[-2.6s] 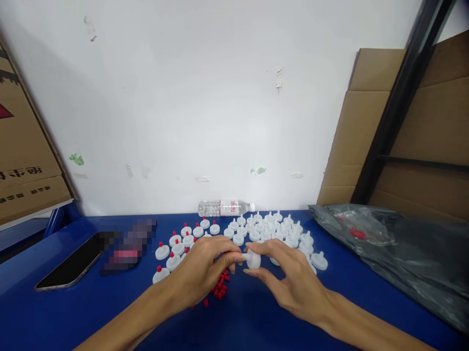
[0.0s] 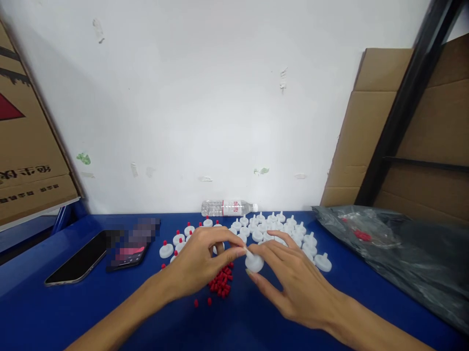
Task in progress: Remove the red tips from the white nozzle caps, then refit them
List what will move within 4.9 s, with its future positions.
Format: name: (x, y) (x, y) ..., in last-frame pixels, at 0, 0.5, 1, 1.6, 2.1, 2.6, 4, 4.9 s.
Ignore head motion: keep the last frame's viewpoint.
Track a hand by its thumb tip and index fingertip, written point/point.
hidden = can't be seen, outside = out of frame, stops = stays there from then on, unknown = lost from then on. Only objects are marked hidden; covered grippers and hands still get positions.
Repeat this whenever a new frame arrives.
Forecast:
white nozzle cap: (254, 261) (254, 257) (252, 256) (252, 257) (253, 260) (231, 243) (225, 240) (225, 241)
white nozzle cap: hidden hidden hidden hidden hidden (261, 247) (259, 249) (253, 258)
small red tip: hidden (205, 269) (220, 262) (239, 253) (240, 257) hidden hidden hidden
left hand: (243, 248)/(244, 253) (211, 264)/(210, 269) (223, 253)/(224, 261) (240, 248)/(243, 250) (245, 252)/(240, 276) (223, 238)/(214, 256) (221, 245)/(222, 249) (223, 248)/(226, 248)
right hand: (254, 274)/(246, 255) (255, 266)/(244, 248) (254, 266)/(244, 250) (256, 267)/(247, 250) (261, 267)/(247, 251) (262, 255)/(257, 222) (261, 253)/(258, 255) (252, 272)/(247, 261)

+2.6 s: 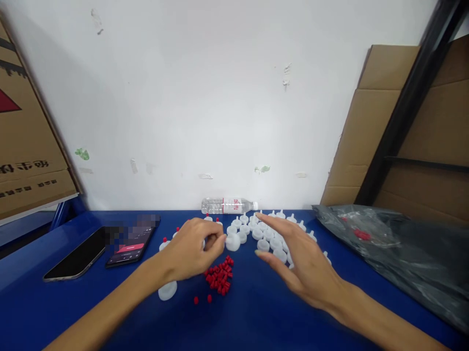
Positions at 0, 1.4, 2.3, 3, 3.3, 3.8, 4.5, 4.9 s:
white nozzle cap: (263, 245) (260, 247) (254, 256) (258, 257) (256, 259) (247, 244) (223, 243) (222, 241)
small red tip: hidden hidden hidden (245, 253) (244, 254) (239, 237) (223, 236) hidden
left hand: (224, 235)/(215, 253) (222, 242)/(223, 247) (224, 246)/(227, 245) (246, 256)/(254, 254) (242, 255)/(242, 261) (240, 238)/(244, 239) (225, 235)/(225, 242) (223, 235)/(231, 233)
right hand: (264, 253)/(259, 219) (263, 251)/(259, 253) (253, 269)/(248, 258) (256, 268)/(249, 245) (257, 269)/(245, 248) (253, 263)/(246, 233) (258, 255)/(245, 241) (253, 261)/(242, 240)

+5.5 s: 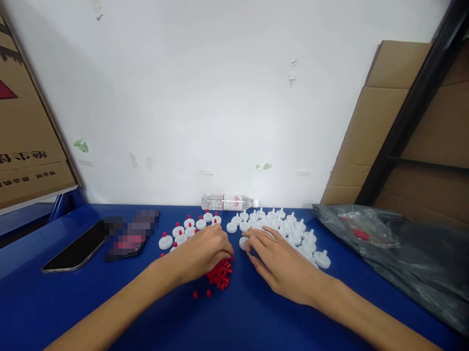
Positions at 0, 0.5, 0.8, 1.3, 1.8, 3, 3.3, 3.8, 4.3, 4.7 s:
white nozzle cap: (244, 243) (245, 248) (244, 250) (249, 253) (252, 253) (227, 237) (208, 251) (203, 251) stops
white nozzle cap: hidden hidden hidden hidden hidden hidden hidden (273, 240) (269, 244) (262, 245)
small red tip: hidden hidden (204, 263) (204, 259) (229, 244) hidden hidden hidden hidden hidden
left hand: (230, 253)/(233, 261) (223, 247)/(228, 254) (204, 257)/(208, 257) (202, 256)/(203, 257) (228, 246)/(236, 242) (221, 234)/(226, 237) (205, 242)/(208, 250) (204, 252)/(210, 258) (200, 260)/(206, 263) (203, 256)/(207, 259)
right hand: (255, 256)/(246, 255) (251, 262)/(242, 257) (249, 265)/(241, 255) (250, 262)/(244, 263) (254, 261)/(241, 249) (255, 257)/(248, 246) (264, 241)/(258, 239) (269, 238)/(269, 236) (264, 246)/(267, 247) (257, 252)/(257, 245)

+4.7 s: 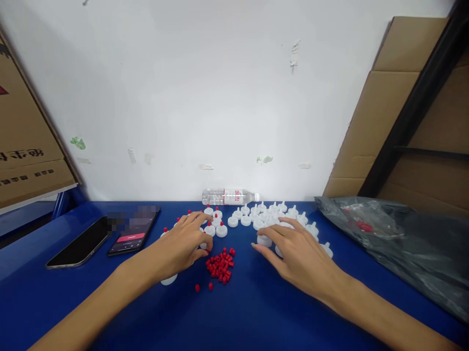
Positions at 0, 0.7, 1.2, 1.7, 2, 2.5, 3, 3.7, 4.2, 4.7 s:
white nozzle cap: (264, 239) (255, 244) (253, 251) (254, 253) (255, 261) (233, 222) (219, 238) (219, 242) stops
small red tip: (209, 253) (234, 243) (239, 248) (232, 238) (229, 232) (223, 223) hidden hidden hidden hidden
left hand: (204, 250)/(208, 253) (234, 244)/(236, 243) (242, 252)/(244, 244) (242, 250)/(241, 271) (244, 255)/(241, 280) (225, 222)/(227, 224) (213, 232)/(212, 240) (216, 237)/(224, 236) (221, 245)/(225, 252) (225, 241)/(228, 244)
right hand: (258, 246)/(258, 239) (258, 254)/(246, 228) (258, 263)/(250, 240) (260, 264)/(252, 261) (269, 271)/(254, 274) (270, 229)/(262, 221) (272, 228)/(265, 217) (271, 230)/(262, 226) (272, 229)/(264, 230) (266, 237)/(265, 230)

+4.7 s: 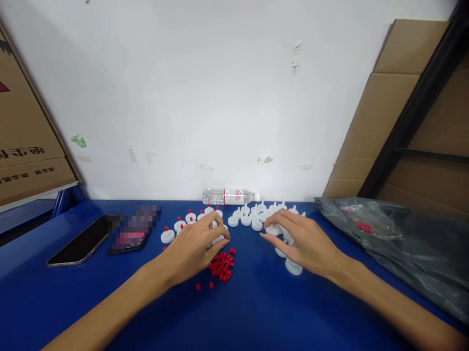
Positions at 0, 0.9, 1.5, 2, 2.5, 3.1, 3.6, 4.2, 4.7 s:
white nozzle cap: (273, 230) (258, 246) (256, 245) (253, 244) (250, 239) stops
white nozzle cap: hidden hidden hidden hidden hidden (276, 220) (265, 229) (259, 242) (259, 246)
small red tip: hidden (242, 245) (242, 242) (250, 232) (252, 232) (252, 232) (252, 232) hidden hidden
left hand: (225, 240)/(228, 243) (242, 246)/(244, 251) (240, 244)/(242, 249) (223, 244)/(234, 251) (230, 249)/(236, 255) (232, 249)/(233, 253) (232, 239)/(237, 239) (242, 245)/(249, 241) (242, 247)/(247, 251)
right hand: (266, 237)/(265, 230) (263, 260)/(255, 251) (259, 257)/(251, 253) (256, 254)/(246, 241) (273, 222)/(266, 220) (275, 221)/(269, 223) (266, 238)/(255, 229) (262, 251)/(252, 236) (268, 254)/(261, 258)

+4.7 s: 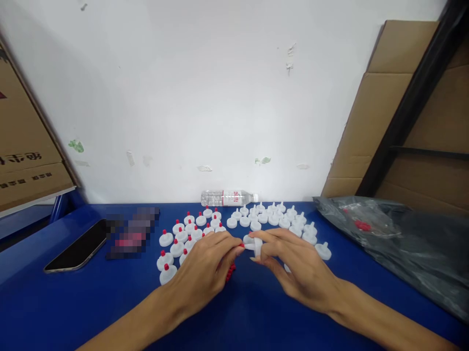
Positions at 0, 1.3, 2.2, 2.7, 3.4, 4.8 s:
white nozzle cap: (248, 240) (249, 241) (237, 233) stops
white nozzle cap: (256, 248) (211, 242) hidden hidden hidden hidden
white nozzle cap: (292, 269) (292, 269) (292, 269) (292, 269) (273, 275) (261, 252)
small red tip: hidden (250, 234) (238, 226) stops
left hand: (240, 249)/(245, 253) (213, 229)/(218, 235) (224, 242)/(232, 244) (233, 253)/(240, 260) (236, 246)/(241, 247) (241, 254)/(255, 254)
right hand: (265, 255)/(258, 260) (257, 243)/(253, 247) (261, 236)/(259, 232) (276, 242)/(296, 261) (262, 267)/(265, 264) (257, 262)/(252, 244)

